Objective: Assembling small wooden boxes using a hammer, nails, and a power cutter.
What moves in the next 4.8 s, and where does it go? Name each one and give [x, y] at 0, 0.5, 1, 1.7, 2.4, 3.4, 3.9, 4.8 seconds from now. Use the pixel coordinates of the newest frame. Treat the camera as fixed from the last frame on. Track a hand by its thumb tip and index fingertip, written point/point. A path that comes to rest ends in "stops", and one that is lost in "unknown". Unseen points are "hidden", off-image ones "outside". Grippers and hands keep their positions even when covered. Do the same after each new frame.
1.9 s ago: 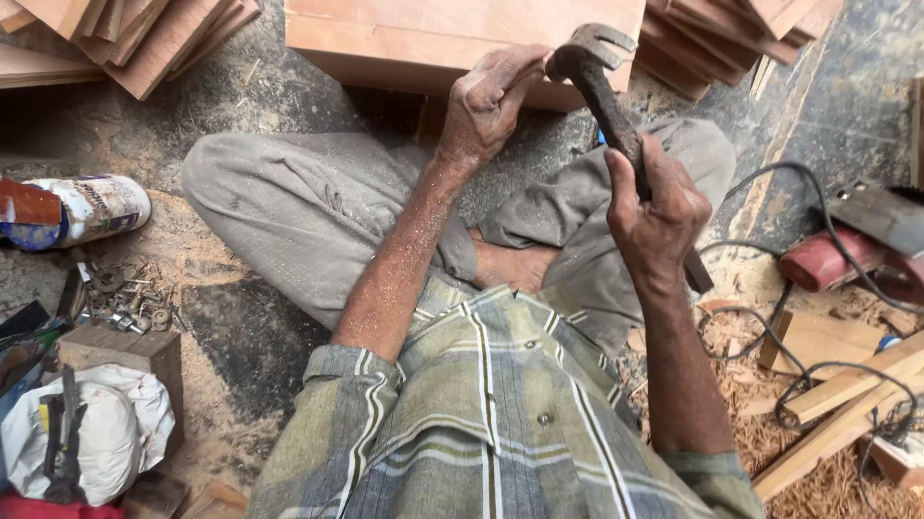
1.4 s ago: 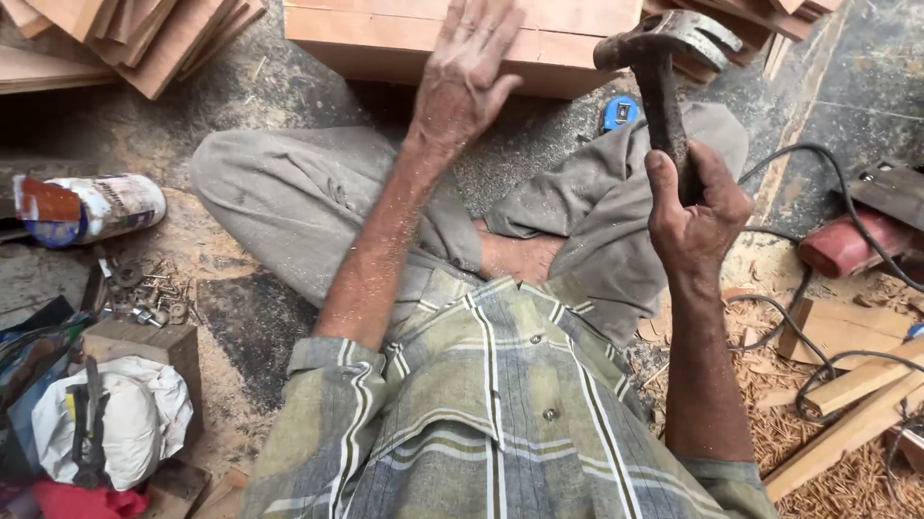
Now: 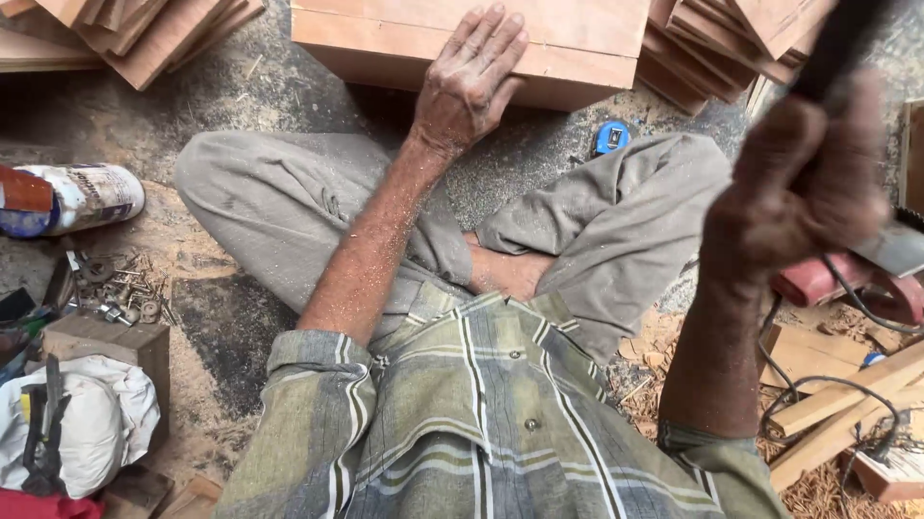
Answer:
claw hammer: [837, 50] [767, 72] [666, 199] [515, 277] [534, 260] [186, 228] [264, 196] [174, 241]
plywood box: [465, 46] [464, 45] [443, 55] stops
left hand: [519, 80]/[523, 35] [516, 76]/[520, 33] [452, 90]/[448, 67] [256, 264]/[241, 274] [175, 168]/[177, 163] [349, 69]/[336, 44] [335, 62]/[348, 49] [306, 69]/[302, 32]
right hand: [794, 115]/[776, 108] [709, 128]/[743, 101] [681, 189]/[671, 191] [572, 268]/[583, 265] [581, 254]/[593, 250] [422, 133]/[436, 121] [433, 132]/[445, 116] [412, 150]/[419, 130]

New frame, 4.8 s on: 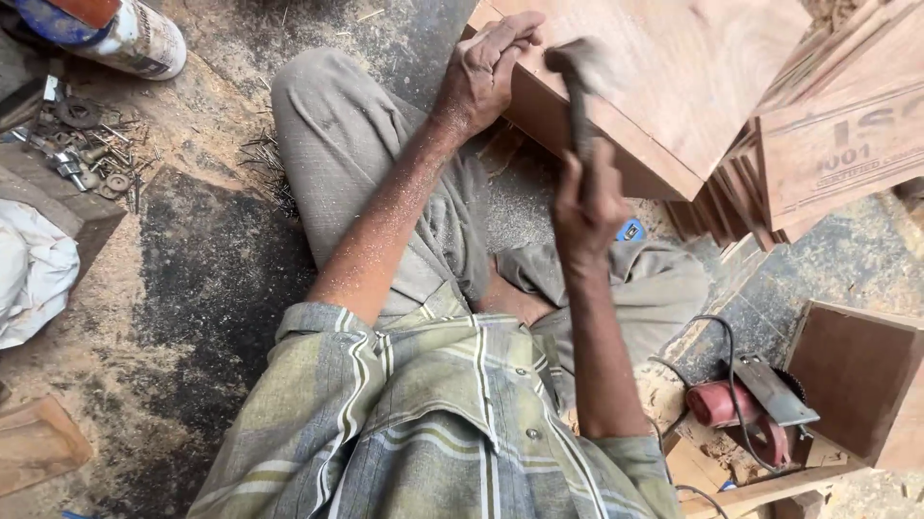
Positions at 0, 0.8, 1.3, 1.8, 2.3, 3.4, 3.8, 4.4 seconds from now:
claw hammer: [580, 127] [620, 343] [731, 361] [731, 361] [731, 361] [731, 361] [658, 390] [643, 379]
plywood box: [642, 84] [623, 96] [647, 93] [663, 107] [657, 145] [667, 180] stops
left hand: [515, 40]/[541, 12] [470, 45]/[457, 3] outside [630, 169]/[641, 110] [548, 58]/[545, 56] [265, 182]/[269, 170] [459, 47]/[461, 55] [537, 93]/[542, 81]
right hand: [590, 155]/[605, 142] [628, 319]/[646, 322] [578, 197]/[624, 173] [799, 118]/[778, 143] [689, 189]/[674, 207] [629, 309]/[656, 302] [617, 378]/[629, 412] [598, 368]/[614, 393]

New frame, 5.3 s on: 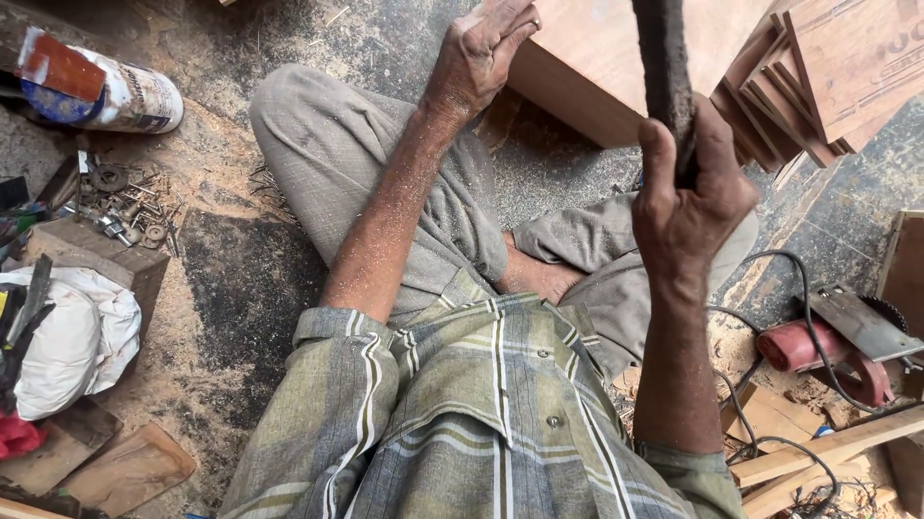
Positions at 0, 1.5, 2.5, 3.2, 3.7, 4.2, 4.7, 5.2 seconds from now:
claw hammer: [666, 65] [626, 48] [657, 423] hidden hidden hidden hidden [729, 447]
plywood box: [621, 61] [589, 54] [714, 105] [714, 105] [748, 54] [842, 36] [839, 6] outside
left hand: [526, 28]/[531, 12] outside/[477, 2] [826, 454]/[861, 462] [744, 368]/[752, 364] [660, 78]/[586, 59] [594, 73]/[578, 38] outside outside
right hand: [659, 122]/[676, 104] [623, 108]/[656, 82] [621, 432]/[615, 449] [729, 270]/[721, 283] [655, 109]/[693, 82] [651, 176]/[695, 150] [753, 133]/[772, 111] [655, 233]/[668, 191]

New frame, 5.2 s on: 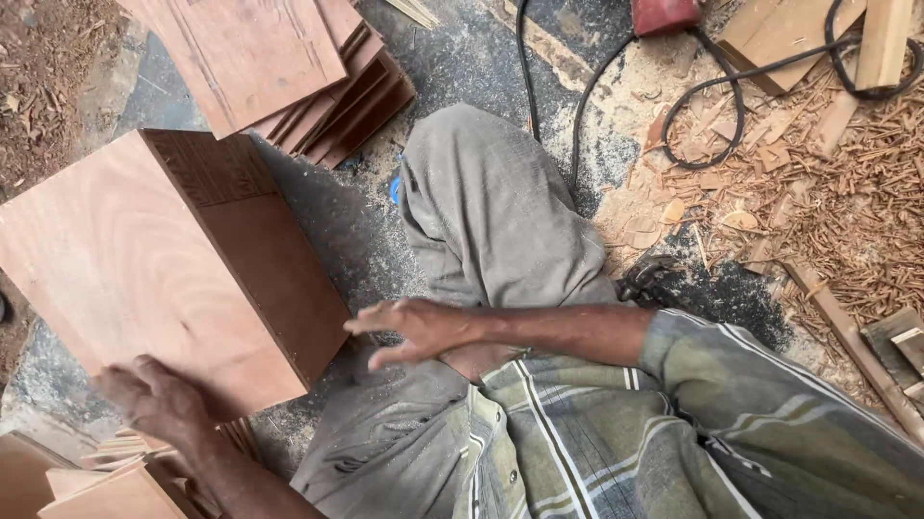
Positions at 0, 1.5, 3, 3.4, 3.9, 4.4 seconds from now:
plywood box: [166, 274] [186, 377] outside outside [246, 515] outside
red power cutter: [666, 14] [565, 21] [304, 494] [300, 497] [278, 498] [240, 504]
left hand: [138, 367]/[106, 372] [259, 204]/[246, 183] [259, 480]/[277, 453] [266, 487]/[267, 455] [289, 445]/[290, 396] [301, 423]/[305, 373]
right hand: [375, 371]/[348, 327] outside [260, 513]/[289, 482] [256, 516]/[283, 488] outside/[256, 496] outside/[209, 507]

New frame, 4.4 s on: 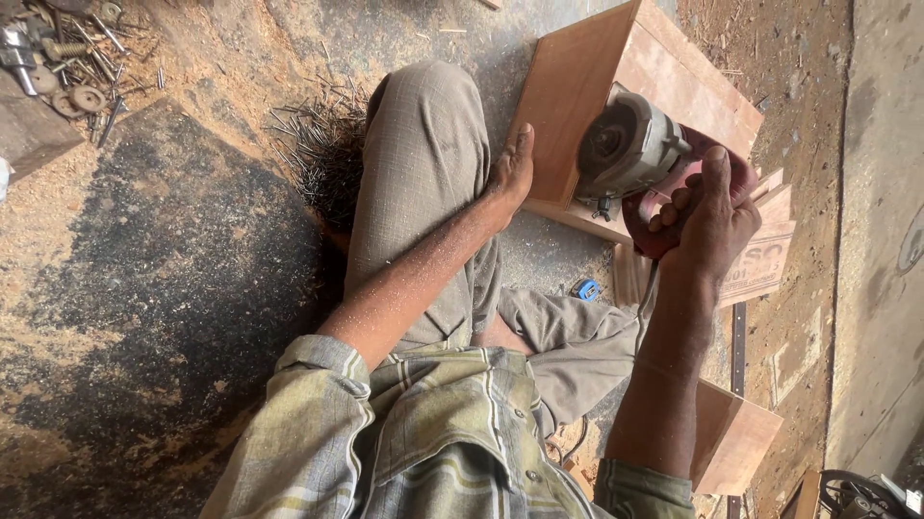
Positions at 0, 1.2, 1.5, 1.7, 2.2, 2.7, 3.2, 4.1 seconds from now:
plywood box: [635, 115] [622, 132] [625, 141] [659, 119] [641, 140] [667, 205] [684, 209] [650, 194]
red power cutter: [657, 166] [705, 23] [729, 144] [721, 278] [711, 367] [724, 386] [727, 389] [633, 294]
left hand: [527, 127]/[519, 132] [527, 124]/[513, 137] [538, 130]/[524, 136] [605, 57]/outside [633, 22]/outside [540, 210]/[575, 136] [590, 275]/[601, 216] [536, 129]/[540, 102]
right hand: [720, 151]/[703, 182] outside [835, 135]/[801, 135] [826, 291]/[774, 286] [779, 392]/[757, 388] [775, 405]/[747, 406] [788, 413]/[758, 412] [683, 298]/[671, 298]

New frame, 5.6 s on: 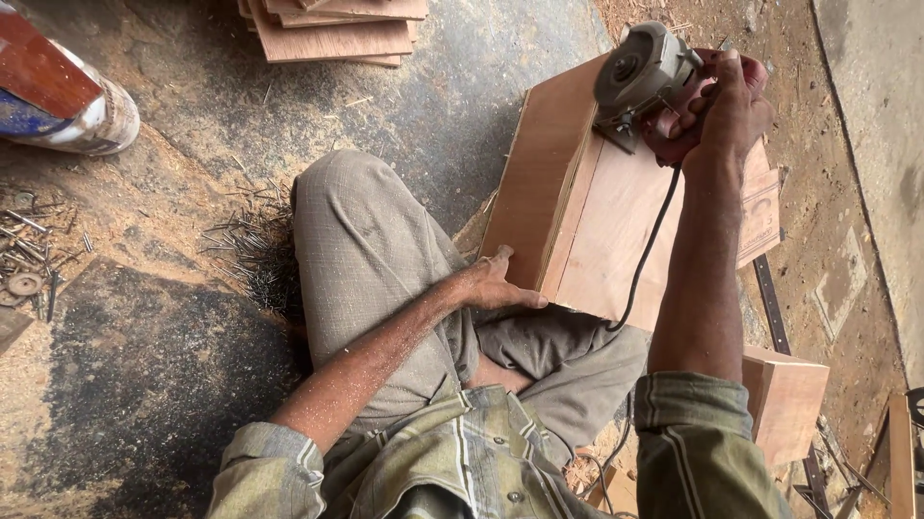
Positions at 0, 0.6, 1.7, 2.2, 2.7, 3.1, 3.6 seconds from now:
plywood box: [592, 202] [564, 235] [564, 235] [564, 235] [540, 307] [567, 296] [537, 238]
red power cutter: [664, 89] [625, 194] outside outside outside stops
left hand: [540, 305]/[500, 248] [468, 193]/[465, 194] unknown
right hand: [730, 57]/[717, 73] [694, 177]/[684, 175] outside outside outside [682, 385]/[660, 384] [670, 392]/[642, 372]

